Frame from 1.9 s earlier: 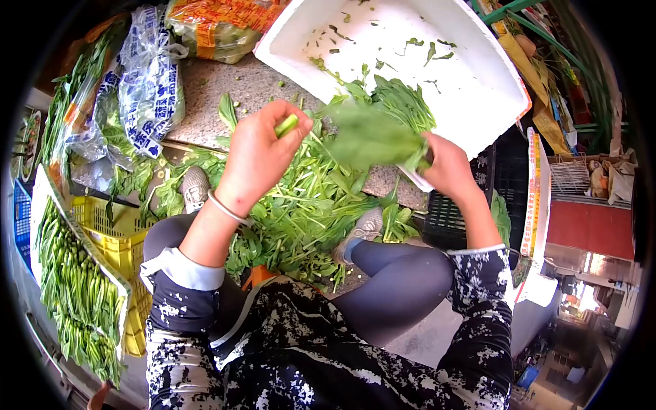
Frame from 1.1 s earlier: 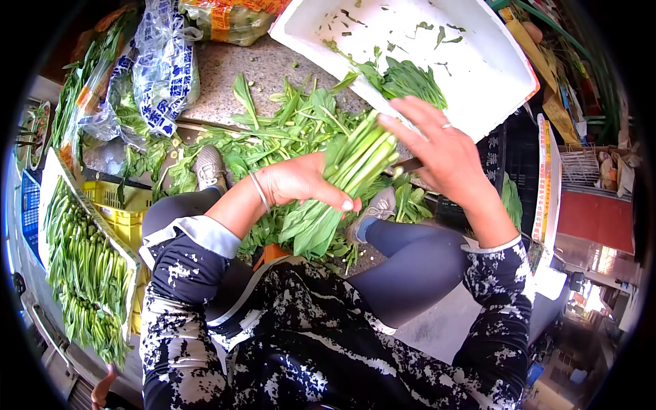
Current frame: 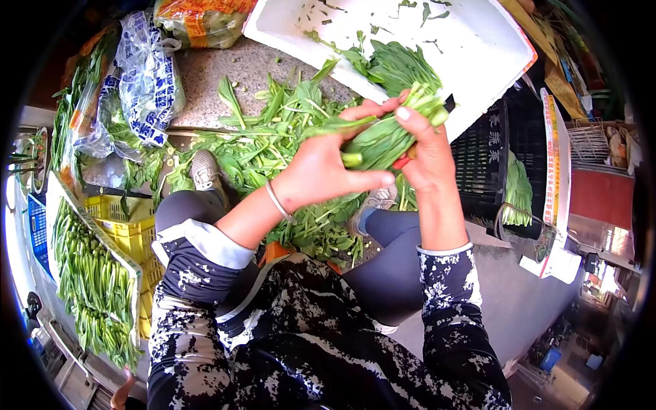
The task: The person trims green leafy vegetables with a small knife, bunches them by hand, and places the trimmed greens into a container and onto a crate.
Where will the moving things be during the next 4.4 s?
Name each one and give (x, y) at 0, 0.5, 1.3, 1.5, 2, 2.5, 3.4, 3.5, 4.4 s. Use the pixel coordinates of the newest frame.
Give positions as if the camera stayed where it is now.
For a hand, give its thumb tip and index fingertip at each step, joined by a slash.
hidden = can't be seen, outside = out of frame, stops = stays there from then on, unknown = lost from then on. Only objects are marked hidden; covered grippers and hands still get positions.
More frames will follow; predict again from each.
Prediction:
small red-handled knife: (403, 160) (387, 144) (366, 125) (370, 127) (385, 127) (378, 132) (371, 136) (372, 135) hidden
large bunch of thick-stemmed greens: (390, 135) (409, 152) (324, 182) (322, 183) (325, 183) (323, 178) (330, 172) (333, 172) (324, 169)
left hand: (386, 173)/(380, 113) (282, 90)/(288, 88) (338, 117)/(355, 136) (339, 130)/(349, 139) (316, 136)/(334, 138) (315, 135)/(344, 135) (315, 117)/(339, 127) (317, 117)/(339, 129) (332, 130)/(341, 132)
right hand: (401, 110)/(399, 99) (477, 116)/(457, 94) (334, 130)/(335, 136) (341, 128)/(340, 133) (353, 136)/(353, 120) (345, 131)/(351, 127) (349, 140)/(346, 132) (349, 141)/(345, 133) (341, 145)/(344, 145)

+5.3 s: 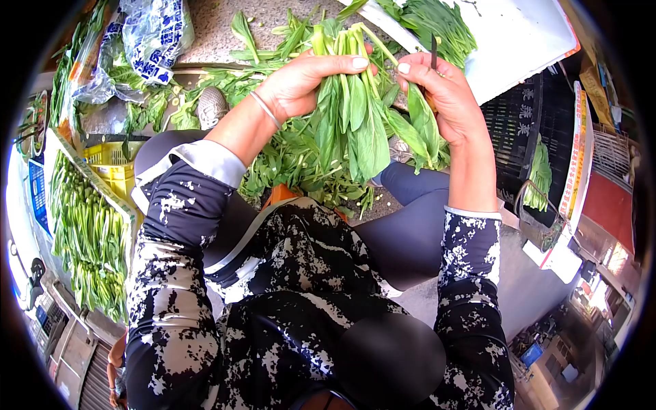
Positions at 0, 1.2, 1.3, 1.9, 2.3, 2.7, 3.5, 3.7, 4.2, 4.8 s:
small red-handled knife: (434, 64) (386, 89) (380, 68) (415, 98) (408, 104) (385, 66) (424, 65) (412, 66) (368, 74) (361, 66)
large bunch of thick-stemmed greens: (348, 102) (340, 59) (341, 57) (346, 69) (349, 70) (349, 70) (337, 86) (339, 78) (341, 82) (334, 65)
left hand: (364, 62)/(372, 52) (361, 57)/(350, 35) (363, 55)/(347, 35) (365, 64)/(354, 42) (367, 72)/(359, 50) (356, 84)/(359, 57) (349, 95)/(351, 71) (346, 89)/(348, 65) (351, 92)/(353, 66) (351, 73)/(345, 49)
right hand: (403, 65)/(402, 69) (377, 59)/(372, 43) (368, 63)/(371, 39) (395, 62)/(387, 44) (388, 67)/(385, 39) (383, 74)/(378, 51) (396, 68)/(403, 56) (387, 71)/(381, 50) (365, 81)/(362, 52) (357, 85)/(352, 48)

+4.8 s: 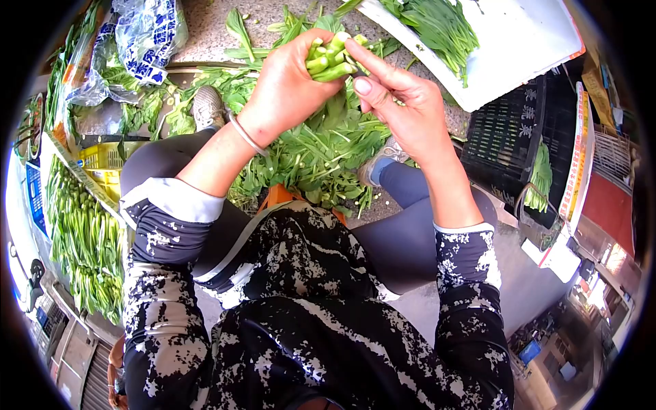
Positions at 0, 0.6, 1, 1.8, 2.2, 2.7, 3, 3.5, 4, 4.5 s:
small red-handled knife: (359, 68) (351, 66) hidden hidden hidden (400, 73) (395, 71) (392, 74) (396, 74) (375, 75)
large bunch of thick-stemmed greens: (330, 66) (330, 65) (333, 126) (342, 130) (343, 135) (349, 129) (345, 127) (341, 127) (342, 133) (341, 138)
left hand: (349, 75)/(342, 49) (339, 74)/(337, 47) (359, 87)/(365, 71) (324, 99)/(327, 98) (323, 105)/(331, 103) (335, 103)/(354, 84) (333, 105)/(352, 80) (339, 114)/(360, 91) (342, 102)/(360, 94) (343, 102)/(360, 96)
right hand: (355, 89)/(349, 49) (354, 89)/(349, 54) (366, 60)/(377, 48) (354, 73)/(349, 78) (347, 86)/(344, 79) (352, 92)/(352, 69) (347, 96)/(349, 73) (339, 90)/(347, 65) (358, 87)/(363, 50) (348, 73)/(362, 52)

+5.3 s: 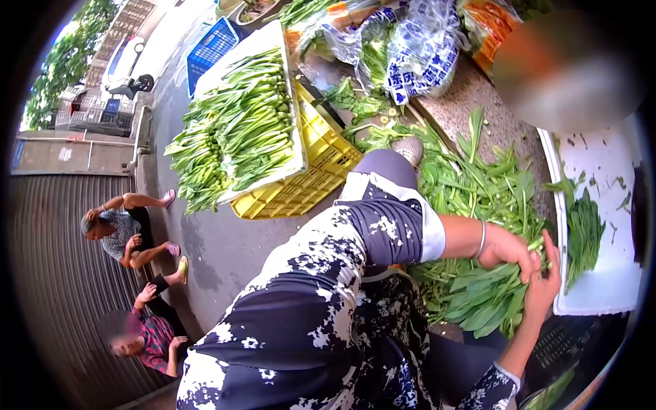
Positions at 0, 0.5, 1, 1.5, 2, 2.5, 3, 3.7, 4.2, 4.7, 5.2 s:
small red-handled knife: (544, 264) (542, 265) (558, 260) hidden hidden hidden (505, 273) hidden hidden (562, 176) (576, 218)
large bunch of thick-stemmed greens: (497, 289) (492, 290) (504, 272) (417, 46) (162, 117) (190, 110) (199, 125) hidden hidden hidden hidden
left hand: (523, 284)/(529, 267) (521, 296)/(530, 284) (520, 281)/(539, 270) (437, 74)/(446, 30) (181, 104)/(184, 93) (197, 120)/(205, 100) (199, 71)/(198, 58) (481, 248)/(499, 237) (501, 237)/(517, 223) (506, 232)/(524, 216) (495, 229)/(513, 215)
right hand: (535, 253)/(545, 234) (534, 255)/(542, 239) (569, 256)/(573, 241) (552, 228)/(552, 217) (522, 248)/(522, 258) (513, 262)/(518, 268) (500, 269)/(505, 270) (573, 238)/(573, 239) (569, 201)/(569, 202) (561, 189)/(564, 187) (582, 271)/(584, 270)

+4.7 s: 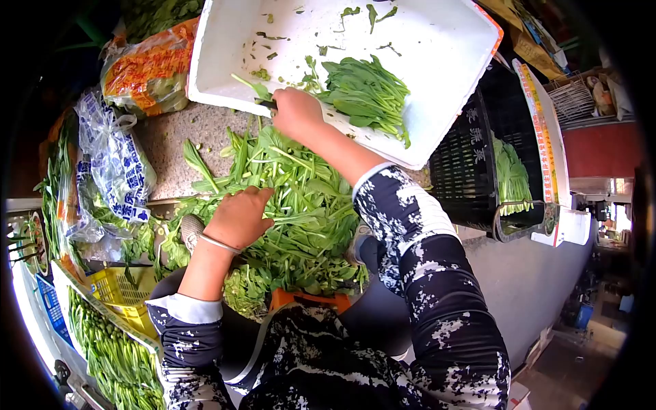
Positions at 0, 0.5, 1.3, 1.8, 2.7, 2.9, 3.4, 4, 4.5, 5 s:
small red-handled knife: (269, 105) (326, 104) (401, 112) (380, 115) (301, 163) (298, 161) (305, 158) (307, 160) (280, 162) (254, 165)
small bunch of leafy greens: hidden hidden (372, 100) (311, 86) (215, 166) (216, 168) (218, 167) (217, 169) (206, 181) (213, 176)
left hand: (268, 224)/(268, 189) (260, 234)/(261, 202) (266, 228)/(267, 197) (290, 192)/(291, 174) (242, 178)/(243, 161) (242, 175)/(244, 168) (243, 174)/(244, 158) (252, 177)/(255, 167) (223, 162)/(229, 160) (225, 160)/(233, 155)
right hand: (279, 114)/(282, 106) (396, 115)/(398, 110) (394, 120)/(403, 114) (347, 134)/(352, 133) (274, 175)/(277, 169) (275, 174)/(279, 172) (275, 170)/(283, 167) (278, 174)/(284, 168) (257, 178)/(257, 160) (249, 177)/(252, 149)

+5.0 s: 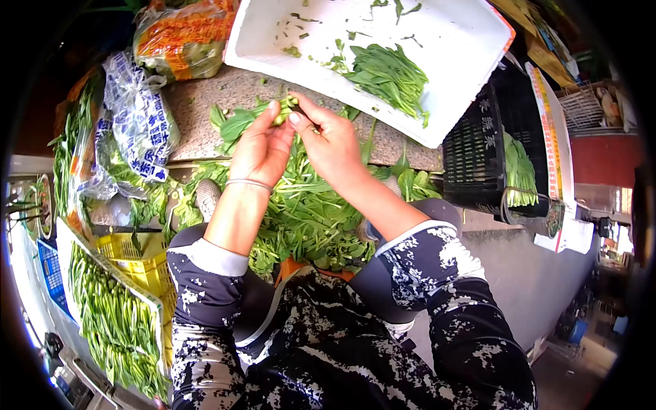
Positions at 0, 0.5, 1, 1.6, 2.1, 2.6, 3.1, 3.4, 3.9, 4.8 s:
small red-handled knife: (299, 110) (376, 92) (413, 87) (360, 126) (302, 118) (337, 97) hidden hidden hidden (388, 96)
small bunch of leafy greens: (256, 118) (242, 109) (276, 106) (276, 125) (252, 119) (251, 130) (241, 128) (250, 121) (242, 125) (263, 122)
leafy green stalk: hidden hidden (391, 85) (316, 117) (272, 110) hidden hidden hidden hidden hidden
long leafy green stalk: hidden hidden hidden hidden hidden hidden hidden hidden (394, 87) (282, 71)
left hand: (272, 104)/(278, 102) (279, 112)/(280, 107) (298, 113)/(297, 103) (304, 116)/(311, 116) (273, 108)/(275, 102) (270, 119)/(276, 116) (260, 130)/(256, 118) (271, 123)/(265, 114) (266, 125)/(260, 116) (291, 116)/(289, 110)
right hand: (294, 118)/(297, 97) (402, 86)/(406, 90) (407, 91)/(413, 91) (339, 125)/(343, 116) (301, 124)/(300, 103) (328, 99)/(327, 90) (413, 104)/(415, 105) (408, 111)/(412, 107) (404, 101)/(407, 102) (350, 97)/(354, 90)

